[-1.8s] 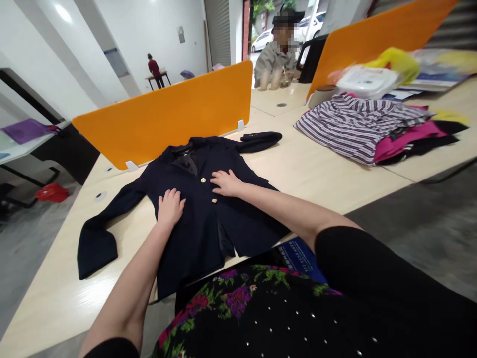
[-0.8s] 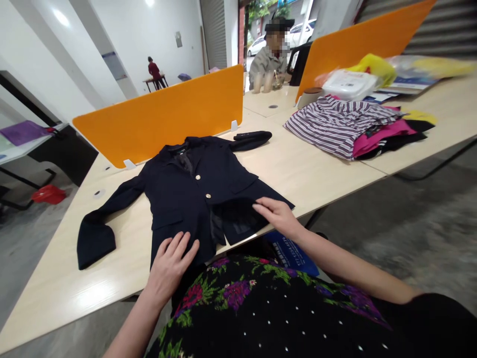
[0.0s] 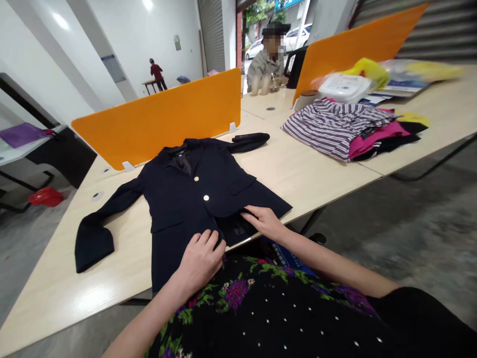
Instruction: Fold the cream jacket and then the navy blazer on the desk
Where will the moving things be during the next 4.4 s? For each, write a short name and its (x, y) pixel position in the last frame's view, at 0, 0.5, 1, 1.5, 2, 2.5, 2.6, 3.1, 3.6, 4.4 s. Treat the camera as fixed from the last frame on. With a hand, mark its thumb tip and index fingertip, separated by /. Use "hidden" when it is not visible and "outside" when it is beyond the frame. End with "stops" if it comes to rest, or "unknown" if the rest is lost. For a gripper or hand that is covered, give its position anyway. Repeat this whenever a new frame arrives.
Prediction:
navy blazer: (201, 196) (200, 197) (201, 197) (200, 196) (200, 197) (201, 202) (202, 204) (202, 212) (203, 212) (207, 209)
left hand: (218, 251)/(225, 242) (212, 234)/(214, 238) (206, 241)/(210, 240) (222, 257)/(223, 247) (162, 251)/(154, 243) (189, 196)/(183, 183) (196, 191)/(190, 180) (197, 192)/(191, 182) unknown
right hand: (242, 213)/(236, 214) (243, 211)/(244, 217) (250, 202)/(243, 202) (238, 241)/(230, 233) (267, 203)/(263, 196) (234, 200)/(230, 189) (234, 191)/(231, 187) (260, 134)/(259, 135) (284, 119)/(282, 121) (195, 176)/(195, 167)

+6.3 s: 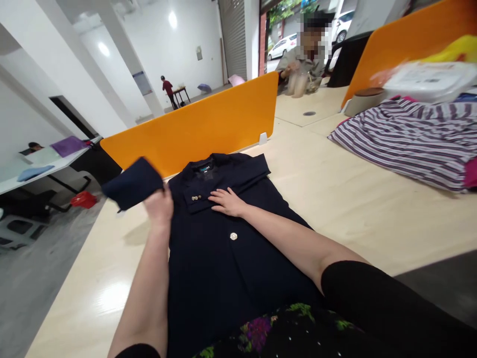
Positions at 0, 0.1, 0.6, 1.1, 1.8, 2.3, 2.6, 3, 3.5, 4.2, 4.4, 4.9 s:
left hand: (179, 188)/(177, 192) (205, 197)/(200, 195) (198, 201)/(199, 198) (186, 203)/(179, 200) (204, 199)/(196, 189) (183, 191)/(181, 186) (140, 208)/(153, 204) (191, 198)/(184, 205) (171, 199)/(164, 193) (178, 212)/(177, 208) (179, 210)/(179, 208) (137, 213)/(152, 226)
right hand: (212, 207)/(207, 198) (217, 193)/(214, 184) (235, 176)/(240, 170) (232, 180)/(229, 170) (228, 189)/(224, 182) (204, 203)/(195, 200) (217, 203)/(214, 195) (216, 195)/(215, 193) (213, 195)/(213, 193) (241, 177)/(243, 170) (238, 176)/(238, 166) (227, 194)/(223, 186)

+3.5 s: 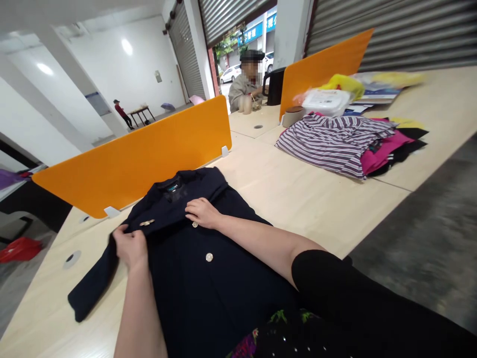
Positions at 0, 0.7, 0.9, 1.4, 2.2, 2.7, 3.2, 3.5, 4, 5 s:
left hand: (136, 231)/(128, 226) (148, 245)/(147, 239) (149, 242)/(149, 239) (92, 260)/(115, 271) (183, 224)/(176, 214) (158, 225)/(144, 218) (163, 229)/(154, 223) (162, 229)/(153, 223) (161, 226)/(153, 220) (176, 249)/(170, 237)
right hand: (184, 217)/(184, 215) (211, 192)/(212, 185) (207, 193)/(206, 182) (200, 212)/(195, 204) (205, 184)/(201, 183) (214, 190)/(207, 183) (205, 195)/(202, 187) (204, 196)/(204, 186) (206, 195)/(209, 186) (213, 251)/(204, 232)

